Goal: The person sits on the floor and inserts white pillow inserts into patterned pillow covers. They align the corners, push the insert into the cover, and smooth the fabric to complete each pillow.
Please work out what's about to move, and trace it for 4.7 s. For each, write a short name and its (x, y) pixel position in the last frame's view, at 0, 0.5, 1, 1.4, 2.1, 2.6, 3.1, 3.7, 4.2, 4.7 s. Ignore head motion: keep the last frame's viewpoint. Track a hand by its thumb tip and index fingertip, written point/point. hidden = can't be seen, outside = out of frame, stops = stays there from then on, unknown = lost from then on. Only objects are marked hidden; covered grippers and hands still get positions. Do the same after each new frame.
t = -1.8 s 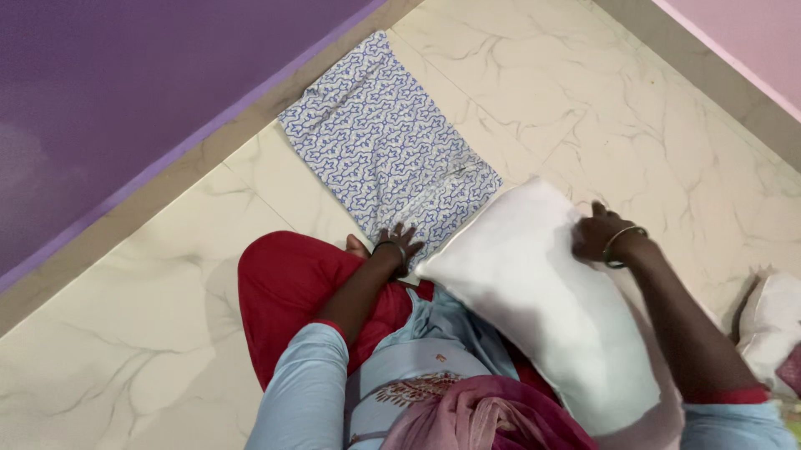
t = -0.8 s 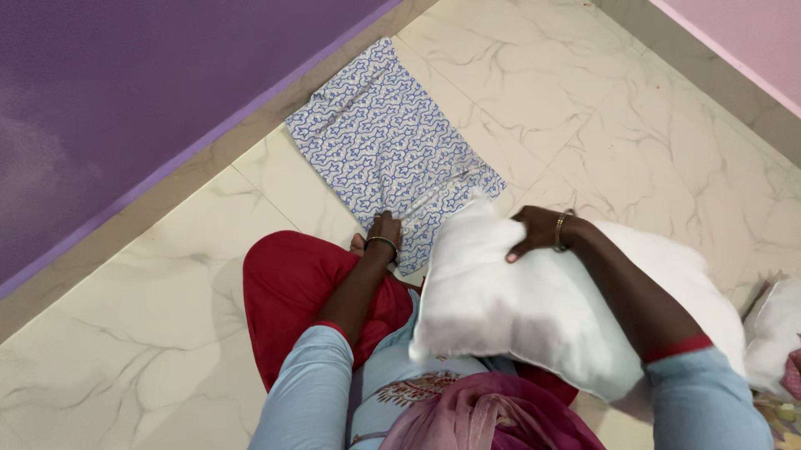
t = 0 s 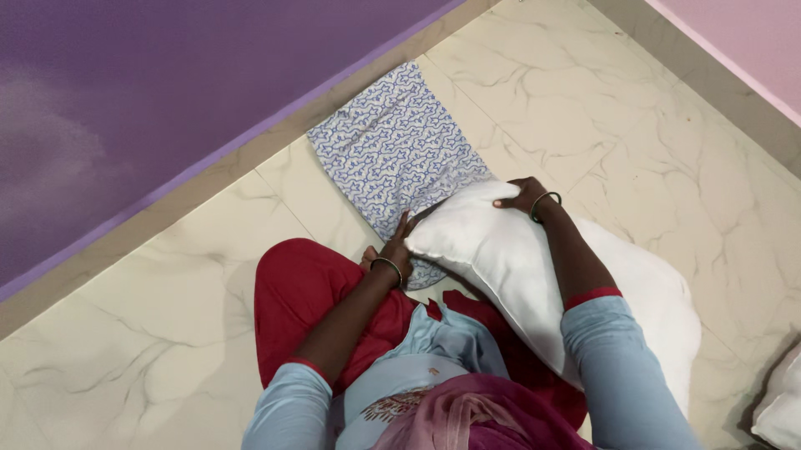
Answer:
blue and white patterned pillow cover: (398, 157) (402, 156) (397, 160) (396, 157) (398, 161) (401, 165) (396, 165) (396, 171) (454, 170) (457, 163)
white pillow insert: (551, 290) (586, 289) (573, 282) (543, 305) (517, 300) (517, 297) (500, 299) (509, 309) (508, 306) (500, 296)
left hand: (407, 256)/(425, 227) (433, 257)/(446, 222) (434, 261)/(410, 230) (425, 245)/(400, 228) (429, 272)/(422, 248) (440, 277)/(443, 269) (472, 191)/(469, 170) (508, 179)/(509, 179) (481, 223)/(463, 193) (427, 250)/(428, 248)
right hand: (496, 207)/(503, 190) (488, 199)/(512, 185) (473, 300)/(451, 255) (454, 249)/(460, 236) (448, 236)/(439, 220) (518, 212)/(532, 218) (495, 220)/(514, 203) (483, 228)/(506, 220) (530, 217)/(531, 214) (538, 225)/(549, 221)

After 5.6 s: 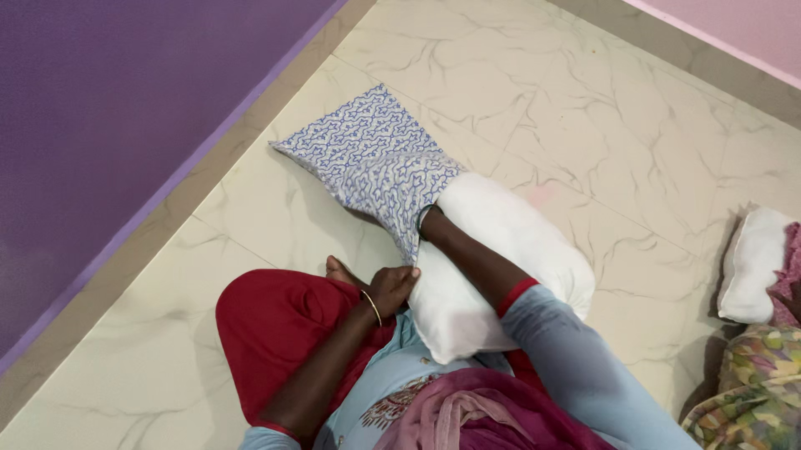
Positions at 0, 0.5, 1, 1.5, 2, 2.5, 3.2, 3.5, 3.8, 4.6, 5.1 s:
blue and white patterned pillow cover: (376, 162) (381, 155) (381, 154) (363, 148) (361, 155) (405, 160) (411, 150) (403, 149) (405, 161) (402, 159) (375, 152)
white pillow insert: (488, 250) (470, 261) (466, 254) (427, 262) (420, 277) (421, 268) (437, 256) (447, 244) (458, 251) (447, 260) (435, 245)
left hand: (411, 268)/(410, 277) (392, 266)/(389, 270) (396, 250)/(396, 238) (407, 175)/(399, 149) (436, 187)/(438, 179) (359, 221)/(343, 211) (362, 219)/(364, 210) (341, 223)/(361, 217) (381, 265)/(386, 255) (379, 264)/(375, 239) (375, 268)/(371, 244)
right hand: (390, 219)/(384, 200) (413, 254)/(413, 244) (498, 194)/(487, 204) (429, 223)/(443, 195) (406, 225)/(421, 182) (455, 204)/(453, 189) (361, 307)/(362, 256) (376, 255)/(373, 221) (393, 231)/(394, 215) (486, 294)/(501, 276) (466, 234)/(488, 220)

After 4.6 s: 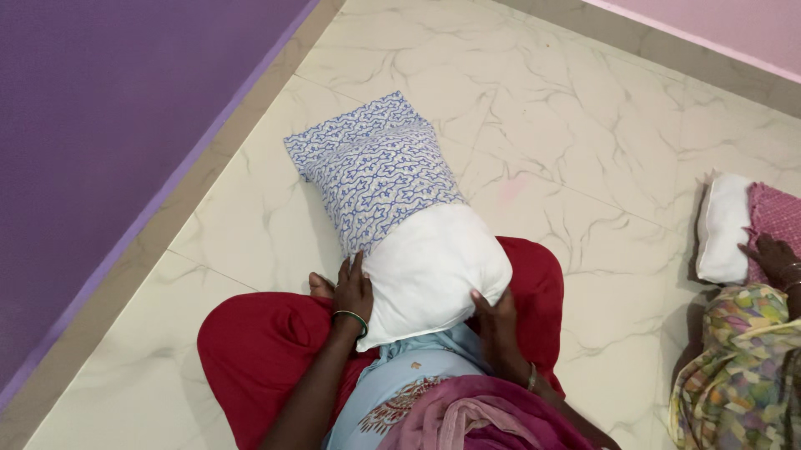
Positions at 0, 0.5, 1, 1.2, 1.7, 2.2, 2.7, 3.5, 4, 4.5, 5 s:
blue and white patterned pillow cover: (378, 169) (351, 165) (333, 161) (336, 160) (354, 148) (357, 144) (351, 162) (310, 164) (320, 160) (319, 176) (352, 169)
white pillow insert: (432, 262) (419, 249) (394, 251) (392, 256) (402, 236) (400, 223) (430, 200) (399, 214) (395, 223) (386, 248) (348, 251)
left hand: (366, 274)/(359, 250) (362, 279)/(357, 256) (382, 182)/(388, 157) (404, 186)/(410, 173) (359, 224)/(349, 201) (348, 241)/(346, 251) (386, 278)/(386, 284) (352, 261)/(356, 226) (347, 223)/(347, 202) (387, 195)/(393, 184) (397, 236)/(397, 216)
right hand: (473, 291)/(486, 272) (447, 235)/(467, 219) (414, 268)/(424, 225) (411, 256)/(421, 212) (436, 226)/(457, 214) (370, 300)/(356, 266) (365, 225)/(360, 203) (418, 217)/(450, 211) (411, 234)/(418, 219) (393, 252)/(393, 242) (404, 208)/(415, 203)

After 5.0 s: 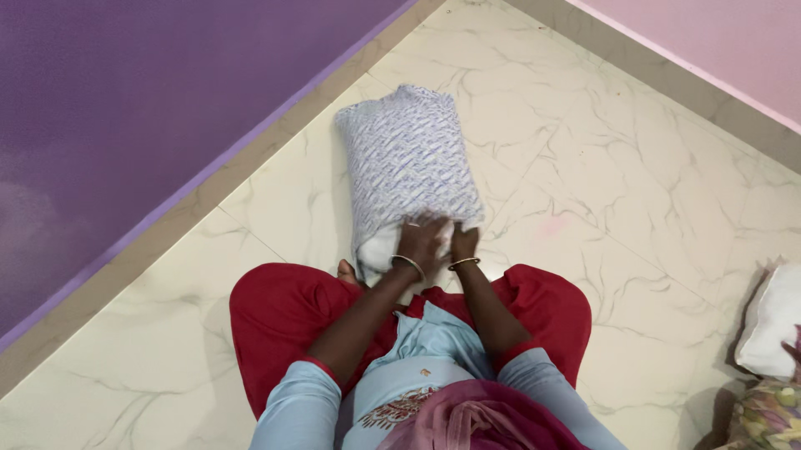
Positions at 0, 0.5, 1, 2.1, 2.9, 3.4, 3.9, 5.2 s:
blue and white patterned pillow cover: (408, 169) (421, 155) (413, 173) (394, 171) (393, 171) (418, 184) (428, 151) (413, 180)
white pillow insert: (388, 247) (426, 231) (482, 212) (434, 234) (456, 216) hidden hidden hidden
left hand: (439, 243)/(444, 223) (380, 245)/(370, 241) (390, 301)/(396, 281) (381, 238)/(417, 217) (449, 203)/(454, 200) (442, 269)/(449, 265) (377, 231)/(335, 209) (380, 289)/(377, 287)
right hand: (451, 217)/(462, 213) (405, 273)/(392, 253) (398, 211)/(390, 195) (455, 270)/(465, 250) (421, 259)/(445, 225) (409, 235)/(414, 206) (442, 251)/(443, 230) (385, 243)/(381, 229)

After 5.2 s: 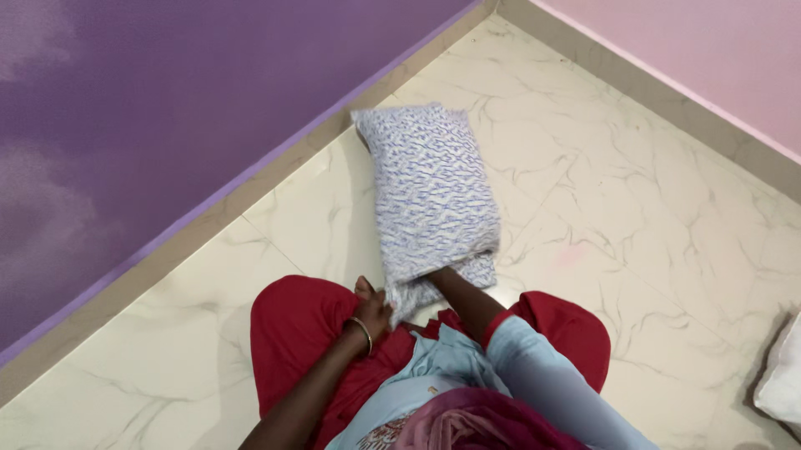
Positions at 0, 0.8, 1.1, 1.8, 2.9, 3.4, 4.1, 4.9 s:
blue and white patterned pillow cover: (432, 202) (420, 199) (417, 211) (424, 214) (418, 201) (420, 216) (452, 252) (438, 258)
left hand: (393, 308)/(390, 306) (427, 264)/(445, 245) (436, 299)/(451, 273) (497, 308)/(498, 309) (387, 280)/(380, 285) (361, 282)/(356, 265) (402, 259)/(384, 235) (402, 253)/(382, 231)
right hand: (400, 262)/(398, 248) (454, 265)/(458, 252) (462, 258)/(466, 250) (437, 262)/(440, 244) (493, 283)/(493, 271) (479, 282)/(492, 287) (374, 310)/(369, 276) (519, 238)/(544, 241)

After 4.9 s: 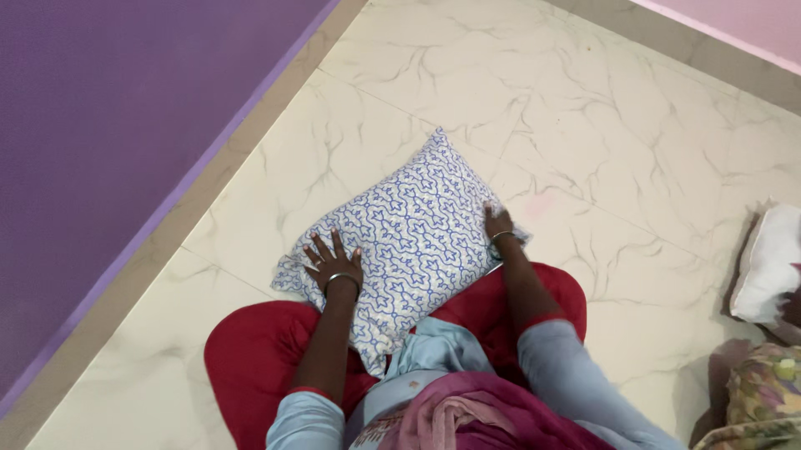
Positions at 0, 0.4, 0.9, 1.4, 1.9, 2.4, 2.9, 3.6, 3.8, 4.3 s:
blue and white patterned pillow cover: (400, 244) (403, 244) (406, 250) (401, 250) (407, 250) (401, 251) (399, 239) (412, 195) (412, 194) (425, 201)
left hand: (360, 249)/(334, 229) (360, 252)/(332, 233) (363, 251)/(334, 233) (363, 255)/(335, 236) (365, 250)/(335, 232) (362, 247)/(332, 231) (363, 240)/(331, 228) (374, 283)/(374, 263) (378, 283)/(373, 270) (378, 274)/(369, 272)
right hand: (481, 205)/(508, 201) (422, 214)/(433, 186) (418, 189)/(418, 170) (434, 132)/(448, 97) (396, 225)/(401, 193) (415, 206)/(427, 177) (402, 266)/(430, 228) (441, 282)/(444, 266) (438, 278)/(455, 269) (486, 251)/(500, 258)

